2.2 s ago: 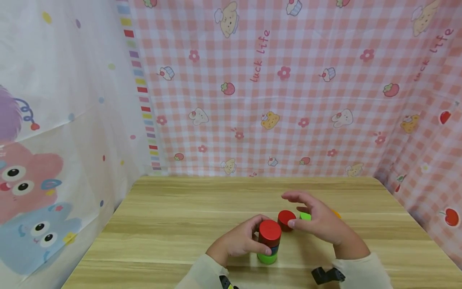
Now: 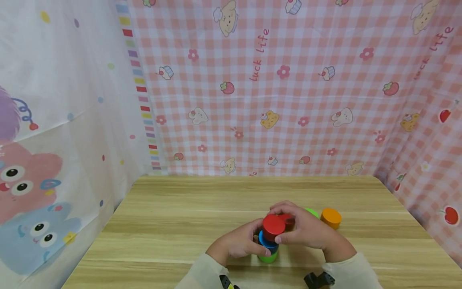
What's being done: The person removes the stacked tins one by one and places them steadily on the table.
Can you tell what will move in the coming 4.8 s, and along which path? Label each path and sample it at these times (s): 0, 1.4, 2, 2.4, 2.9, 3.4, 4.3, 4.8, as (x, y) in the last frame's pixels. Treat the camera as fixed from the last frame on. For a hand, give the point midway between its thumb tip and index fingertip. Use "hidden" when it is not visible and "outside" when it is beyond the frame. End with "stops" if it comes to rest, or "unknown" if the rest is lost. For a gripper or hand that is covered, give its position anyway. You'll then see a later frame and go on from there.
red round tin: (274, 226) (299, 209) (310, 205) (318, 203) (327, 203) (338, 203) (352, 208) (357, 210)
right hand: (268, 223) (291, 204) (302, 200) (310, 197) (319, 197) (329, 197) (343, 202) (348, 204)

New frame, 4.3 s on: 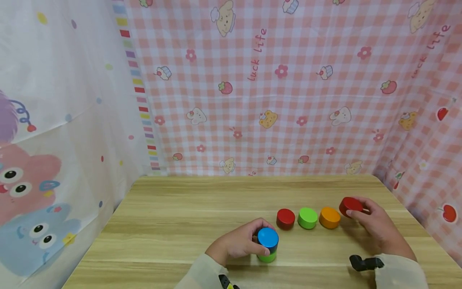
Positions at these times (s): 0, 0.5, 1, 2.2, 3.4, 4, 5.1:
red round tin: (351, 207) (356, 209) (355, 213) (352, 217) stops
right hand: (342, 201) (346, 202) (345, 206) (345, 206) (332, 182) (296, 194) (265, 228)

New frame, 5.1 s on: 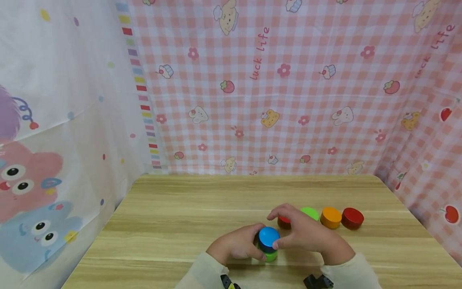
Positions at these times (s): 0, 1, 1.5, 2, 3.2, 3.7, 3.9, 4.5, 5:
blue round tin: (269, 239) (270, 236) (280, 223) (290, 215) (319, 203) (330, 202) (333, 201) (341, 200) (351, 200)
right hand: (267, 227) (266, 232) (275, 218) (284, 211) (311, 198) (322, 197) (326, 196) (334, 195) (343, 195)

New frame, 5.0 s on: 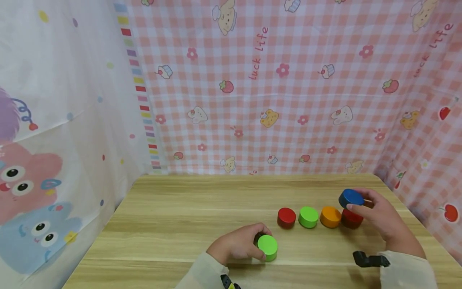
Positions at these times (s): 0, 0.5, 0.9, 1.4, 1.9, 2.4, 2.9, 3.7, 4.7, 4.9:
blue round tin: (351, 199) (361, 201) (367, 204) (375, 207) (378, 212) (376, 216) stops
green round tin: (267, 248) (267, 248) (267, 248) (267, 248) (267, 248) (267, 248) (268, 247) (268, 243) (263, 223) (263, 221)
left hand: (266, 245) (266, 245) (266, 245) (266, 245) (266, 245) (266, 244) (267, 244) (266, 240) (263, 219) (263, 217)
right hand: (342, 195) (353, 197) (358, 199) (369, 200) (370, 206) (369, 209) stops

